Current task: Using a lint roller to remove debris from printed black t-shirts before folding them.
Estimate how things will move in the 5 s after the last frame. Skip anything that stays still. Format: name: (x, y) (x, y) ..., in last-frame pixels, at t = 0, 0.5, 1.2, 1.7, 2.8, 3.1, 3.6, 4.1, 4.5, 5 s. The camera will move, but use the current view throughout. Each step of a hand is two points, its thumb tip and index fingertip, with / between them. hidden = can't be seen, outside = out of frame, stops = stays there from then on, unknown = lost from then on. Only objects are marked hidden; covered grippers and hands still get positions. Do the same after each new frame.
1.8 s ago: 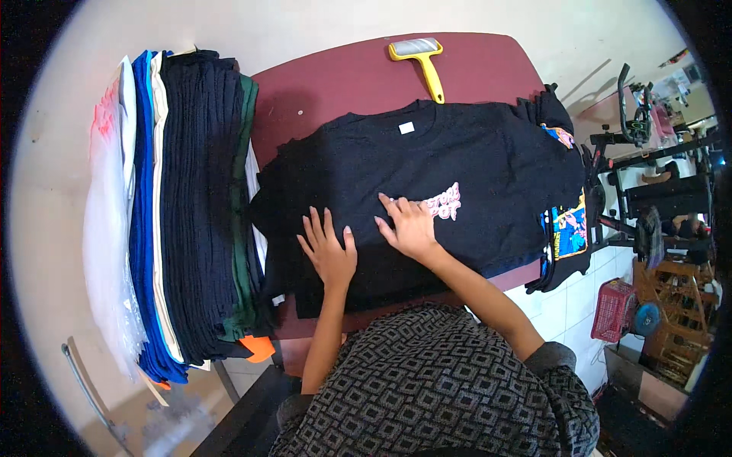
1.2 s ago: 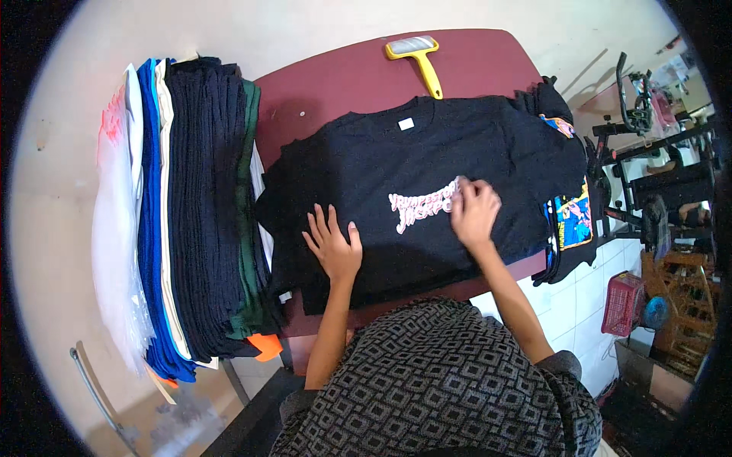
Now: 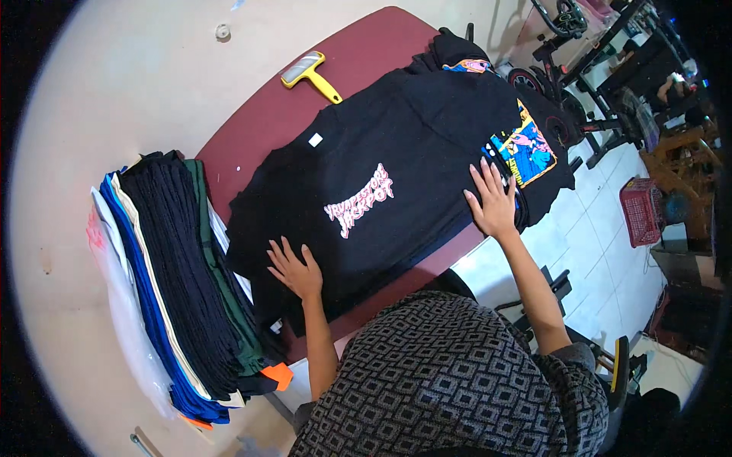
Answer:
left hand: (304, 248)/(282, 239) (412, 273)/(417, 262) (406, 118)/(390, 95) (428, 169)/(414, 140) (318, 254)/(292, 242) (318, 255)/(293, 247) (305, 321)/(306, 337) (298, 319)/(290, 338) (300, 302)/(287, 333) (299, 300)/(285, 331)

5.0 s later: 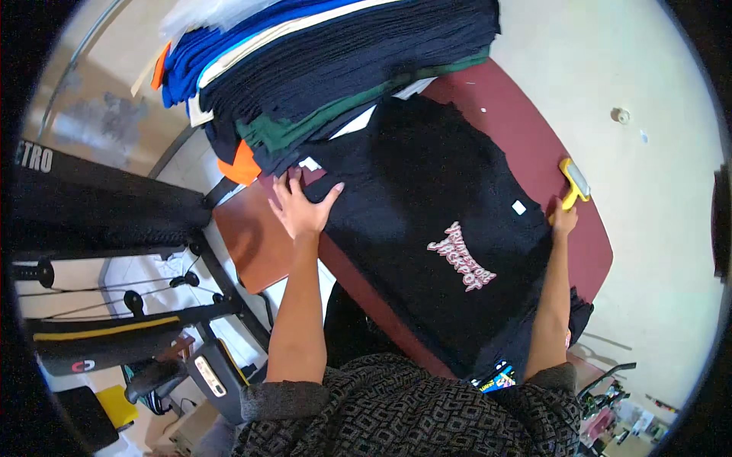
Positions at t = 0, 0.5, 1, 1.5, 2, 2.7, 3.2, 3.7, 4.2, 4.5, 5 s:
yellow lint roller: (573, 186) (393, 220) (486, 333) (400, 226) (463, 252) (503, 341) (483, 153) (466, 357) (539, 242) (460, 351) (537, 279)
left hand: (339, 187)/(295, 170) (337, 188)/(292, 173) (328, 186)/(288, 173) (331, 183)/(293, 169) (328, 187)/(290, 174) (327, 183)/(290, 170) (326, 187)/(292, 175) (318, 180)/(287, 170) (316, 180)/(288, 172) (299, 177)/(279, 173) (433, 247)/(442, 214)
right hand: (558, 198)/(568, 205) (415, 243)/(416, 252) (503, 349)/(503, 361) (424, 241)/(429, 261) (488, 267)/(484, 289) (519, 358)/(506, 375) (493, 160)/(478, 182) (458, 379)/(443, 383) (525, 254)/(511, 256) (438, 368)/(430, 367) (529, 285)/(509, 290)

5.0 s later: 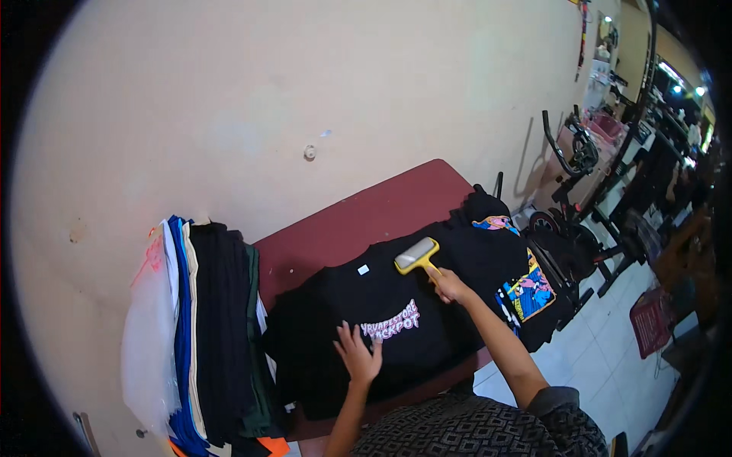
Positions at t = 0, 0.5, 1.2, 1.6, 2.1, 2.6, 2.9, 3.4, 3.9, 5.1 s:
yellow lint roller: (422, 262) (461, 313) (469, 335) (429, 310) (369, 271) (408, 306) (302, 342) (487, 347) (476, 269) (410, 188)
left hand: (377, 343)/(354, 329) (387, 346)/(362, 331) (390, 345)/(366, 330) (386, 345)/(363, 331) (461, 371)/(452, 347) (478, 379)/(483, 365) (478, 382)/(480, 369) (462, 400)/(473, 374) (476, 370)/(462, 357) (483, 346)/(460, 358)
right hand: (430, 266)/(433, 282) (484, 321)/(480, 339) (495, 340)/(489, 358) (454, 309)/(457, 328) (393, 272)/(397, 292) (430, 293)/(439, 300) (322, 337)/(340, 343) (510, 351)/(509, 365) (491, 286)/(488, 295) (505, 267)/(515, 253)

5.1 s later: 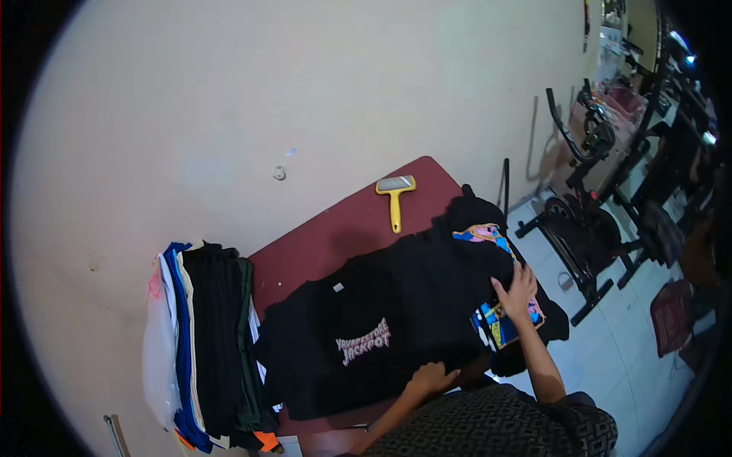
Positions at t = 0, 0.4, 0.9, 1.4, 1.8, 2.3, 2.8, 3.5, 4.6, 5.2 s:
black t-shirt with large colorful graphic: (508, 299) (508, 299) (508, 299) (508, 299) (508, 299) (512, 271) (559, 256) (489, 345) (348, 358) (351, 354)
left hand: (460, 368)/(439, 375) (449, 393)/(440, 379) (418, 319)/(402, 310) (462, 281)/(461, 266) (448, 294)/(445, 279) (475, 227)/(465, 237) (529, 170)/(523, 171) (311, 316)/(290, 305) (304, 419)/(297, 408) (290, 415)/(291, 413)
right hand: (497, 283)/(511, 268) (432, 334)/(433, 321) (487, 331)/(502, 316) (503, 325)/(505, 326) (494, 328)/(501, 328) (516, 317)/(517, 324) (587, 290)/(587, 299) (652, 304)/(649, 284) (454, 365)/(446, 362) (477, 366)/(474, 362)

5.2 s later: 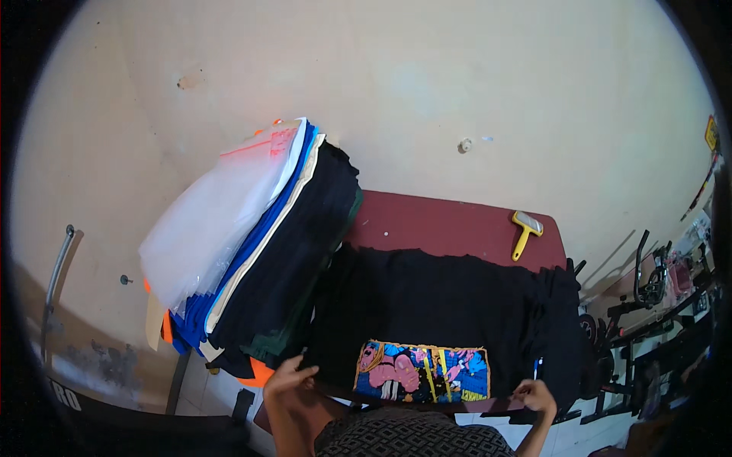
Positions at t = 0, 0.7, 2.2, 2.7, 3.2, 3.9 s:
black t-shirt with large colorful graphic: (426, 338) (424, 334) (532, 162) (508, 301) (629, 140) (452, 335)
left hand: (317, 368)/(313, 365) (376, 277)/(372, 266) outside (322, 10)/(316, 8) (76, 52)/(88, 33) (414, 415)/(407, 415)
right hand: (515, 400)/(514, 396) (495, 292)/(495, 289) unknown

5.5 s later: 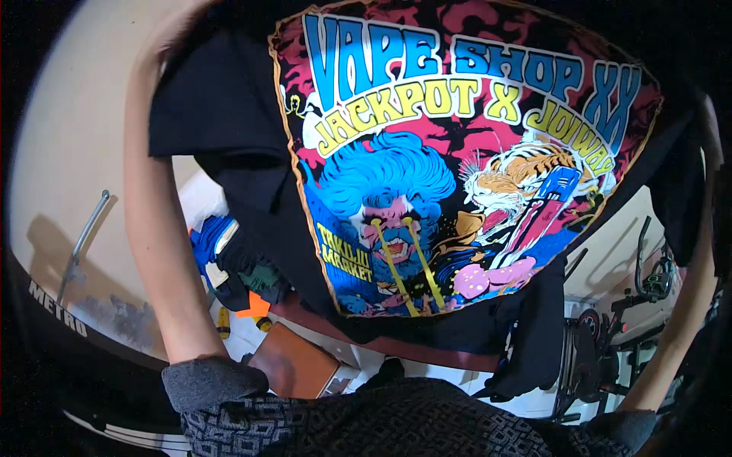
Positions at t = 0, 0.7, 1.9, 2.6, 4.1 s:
black t-shirt with large colorful graphic: (446, 183) (430, 249) (405, 385) (407, 379) (406, 377)
left hand: outside (123, 114)/(122, 101) (316, 318)/(313, 313) (357, 317)/(353, 313) (344, 318)/(346, 306)

